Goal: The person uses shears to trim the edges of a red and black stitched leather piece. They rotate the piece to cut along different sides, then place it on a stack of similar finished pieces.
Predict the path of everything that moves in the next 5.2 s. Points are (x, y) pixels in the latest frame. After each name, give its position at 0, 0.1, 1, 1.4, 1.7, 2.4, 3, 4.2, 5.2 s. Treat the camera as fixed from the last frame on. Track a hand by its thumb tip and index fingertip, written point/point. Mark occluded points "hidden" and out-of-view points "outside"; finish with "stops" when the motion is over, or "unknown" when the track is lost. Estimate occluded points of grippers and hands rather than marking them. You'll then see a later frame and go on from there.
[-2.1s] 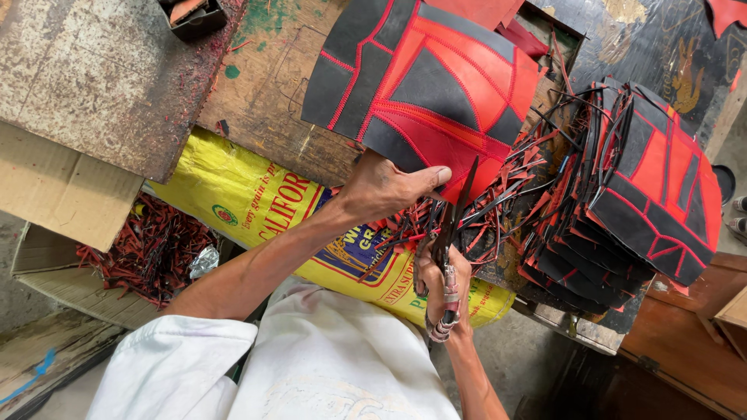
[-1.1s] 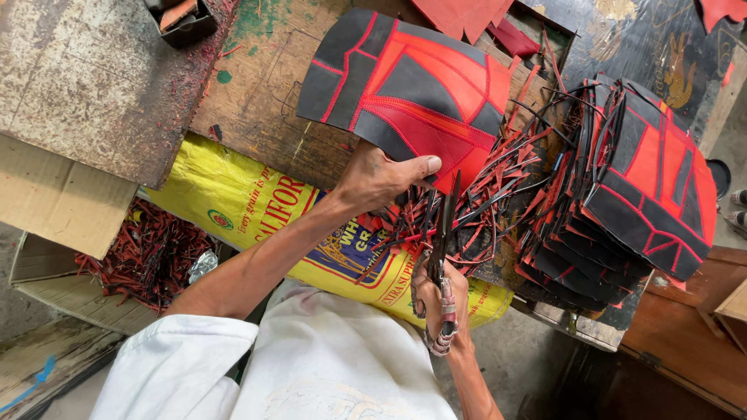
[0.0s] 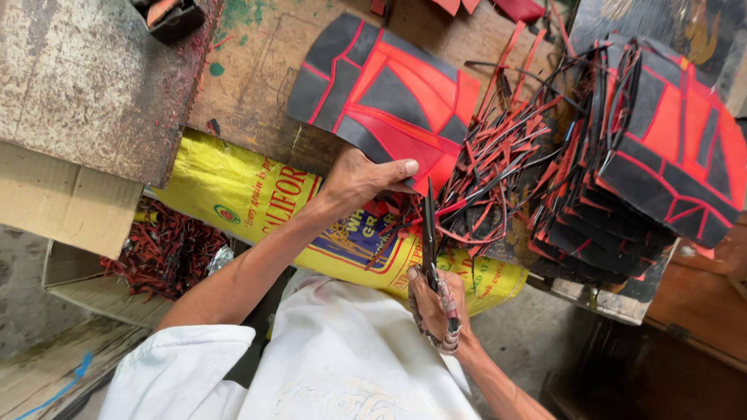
large shears with wrapped handles: (431, 264) (427, 266) (410, 256) (391, 312) (406, 302) (398, 301) (408, 265) (398, 257) (390, 246)
red and black stitched leather piece: (388, 103) (382, 101) (374, 85) (379, 78) (441, 91) (462, 104) (460, 103) (452, 123) (390, 100)
left hand: (409, 164)/(409, 151) (405, 182)/(407, 170) (402, 297)/(393, 211) (343, 133)/(327, 80) (390, 117)/(390, 102) (417, 150)/(423, 117) (408, 172)/(415, 148) (406, 190)/(408, 172) (376, 187)/(380, 175)
right hand: (411, 270)/(419, 299) (409, 273)/(415, 304) (391, 266)/(399, 287) (375, 330)/(405, 342) (383, 324)/(405, 337) (375, 323)/(394, 330) (386, 291)/(388, 290) (384, 281)/(385, 282) (373, 261)/(377, 267)

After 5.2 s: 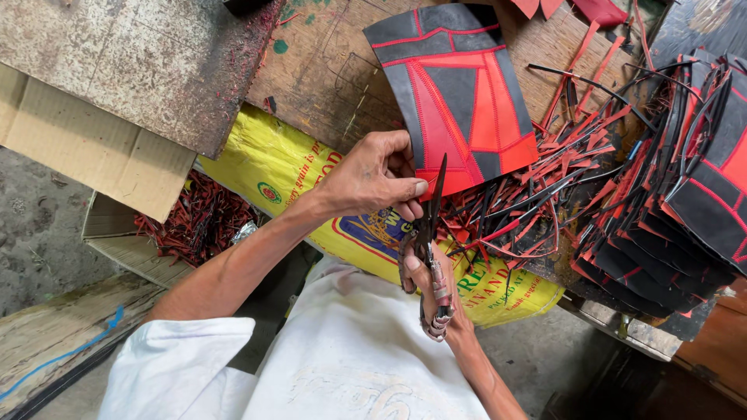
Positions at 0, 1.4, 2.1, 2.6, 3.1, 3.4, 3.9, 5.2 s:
large shears with wrapped handles: (426, 245) (426, 260) (431, 254) (430, 256) (426, 260) (428, 258) (430, 256) (442, 267)
red and black stitched leather piece: (451, 99) (453, 116) (442, 110) (439, 114) (440, 116) (440, 116) (444, 115) (458, 97)
left hand: (425, 186)/(429, 173) (430, 209)/(430, 206) (434, 201)/(441, 193) (431, 206)/(432, 204) (427, 210)/(426, 213) (428, 212)/(428, 212) (433, 208)/(434, 204) (450, 185)/(451, 178)
right hand: (407, 258)/(410, 264) (413, 278)/(412, 281) (418, 272)/(417, 277) (415, 274)/(416, 278) (412, 278)/(410, 284) (414, 271)/(414, 280) (417, 275)/(416, 281) (424, 275)/(427, 292)

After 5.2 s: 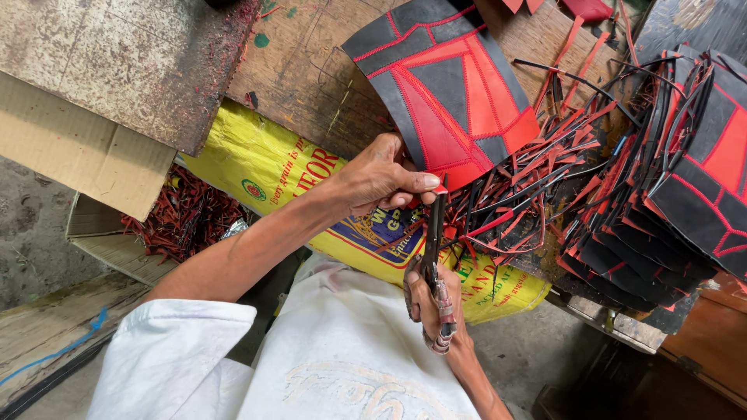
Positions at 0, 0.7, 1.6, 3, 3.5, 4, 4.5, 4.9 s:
large shears with wrapped handles: (430, 264) (422, 272) (494, 223) (479, 215) (444, 222) (444, 213) (450, 211) (454, 210)
red and black stitched leather piece: (444, 93) (446, 95) (439, 131) (372, 56) (401, 58) (397, 55) (401, 59) (408, 53)
left hand: (436, 182)/(437, 174) (437, 182)/(436, 184) (411, 201)/(415, 175) (406, 120)/(390, 132) (444, 119)/(441, 108) (447, 116)/(444, 90) (452, 121)/(449, 105) (459, 131)/(452, 120)
right hand: (412, 272)/(415, 288) (401, 267)/(402, 293) (482, 221)/(454, 227) (440, 223)/(446, 239) (418, 235)/(424, 231) (415, 217)/(425, 222) (424, 213)/(423, 224) (434, 216)/(432, 219)

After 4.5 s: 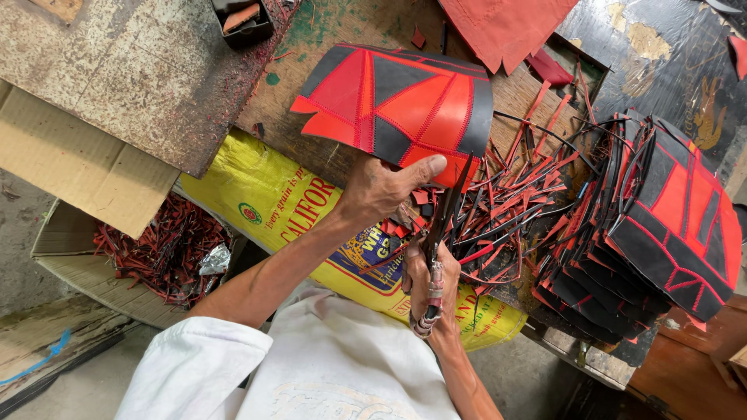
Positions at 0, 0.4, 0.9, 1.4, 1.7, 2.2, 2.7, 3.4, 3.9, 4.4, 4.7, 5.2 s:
large shears with wrapped handles: (434, 243) (439, 243) (440, 244) (440, 248) (439, 250) (439, 251) (436, 257) (436, 265) (431, 273) (409, 290) (389, 272) (366, 238)
red and black stitched leather piece: (397, 107) (403, 103) (406, 111) (408, 109) (407, 111) (412, 112) (413, 110) (411, 105) (413, 106) (384, 90) (384, 82) (376, 84)
left hand: (439, 162)/(436, 149) (445, 171)/(439, 161) (446, 171)/(441, 159) (446, 171)/(440, 151) (442, 175)/(433, 175) (443, 176)/(440, 164) (441, 177)/(438, 160) (437, 172)/(434, 153) (435, 175)/(430, 174) (349, 141)/(355, 122) (358, 159)/(357, 116) (347, 166)/(352, 125)
right hand: (411, 244)/(409, 254) (420, 247)/(418, 250) (423, 261)/(421, 263) (423, 265)/(422, 269) (423, 265)/(423, 272) (424, 266)/(421, 272) (424, 275)/(422, 278) (423, 284)/(420, 290) (406, 272)/(415, 297) (385, 302)/(396, 318) (372, 292)/(379, 298) (344, 250)/(357, 260)

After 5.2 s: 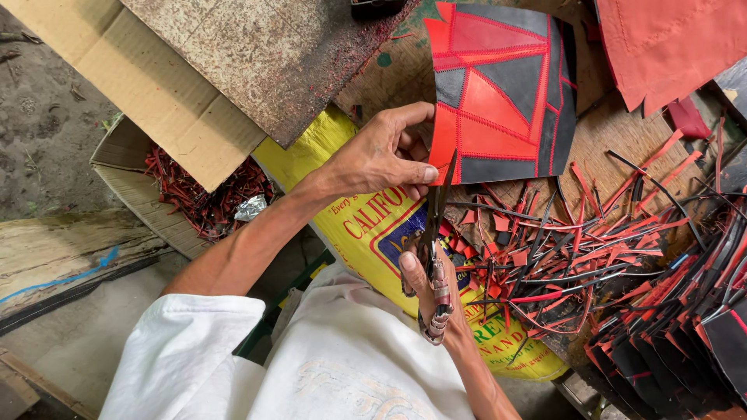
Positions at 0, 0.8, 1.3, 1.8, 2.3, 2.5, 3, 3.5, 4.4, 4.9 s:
large shears with wrapped handles: (428, 247) (430, 250) (436, 248) (434, 255) (435, 261) (434, 266) (438, 266) (438, 268) stops
red and black stitched leather piece: (500, 96) (503, 103) (504, 107) (500, 116) (499, 122) (498, 126) (498, 127) (496, 129) (496, 139) (498, 139)
left hand: (439, 175)/(455, 131) (440, 179)/(455, 141) (442, 187)/(442, 183) (441, 195)/(445, 189) (446, 206)/(450, 202) (446, 210)/(448, 207) (452, 213)/(454, 213) (455, 217)/(456, 216) (457, 229)/(456, 231) (459, 228)/(456, 231)
right hand: (406, 256)/(410, 264) (412, 269)/(415, 276) (416, 256)/(418, 269) (416, 273)/(417, 274) (417, 274)/(417, 281) (416, 280)/(415, 285) (419, 278)/(418, 284) stops

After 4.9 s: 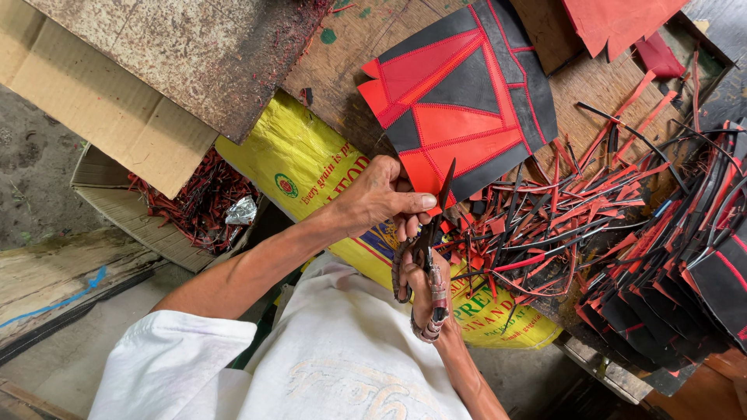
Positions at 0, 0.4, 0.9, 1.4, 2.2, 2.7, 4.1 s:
large shears with wrapped handles: (425, 250) (427, 264) (425, 271) (495, 267) (493, 251) (569, 326) (502, 251)
red and black stitched leather piece: (462, 103) (467, 94) (466, 94) (467, 88) outside outside outside
left hand: (433, 201)/(431, 205) (435, 186)/(434, 188) (434, 186)/(432, 190) (422, 149)/(409, 175) (467, 21)/outside (686, 144)/(726, 116) (435, 128)/(450, 105)
right hand: (407, 260)/(406, 267) (409, 274)/(409, 287) (402, 268)/(409, 299) (467, 272)/(464, 305) (474, 241)/(466, 262) (544, 310)/(525, 323) (501, 283)/(458, 280)

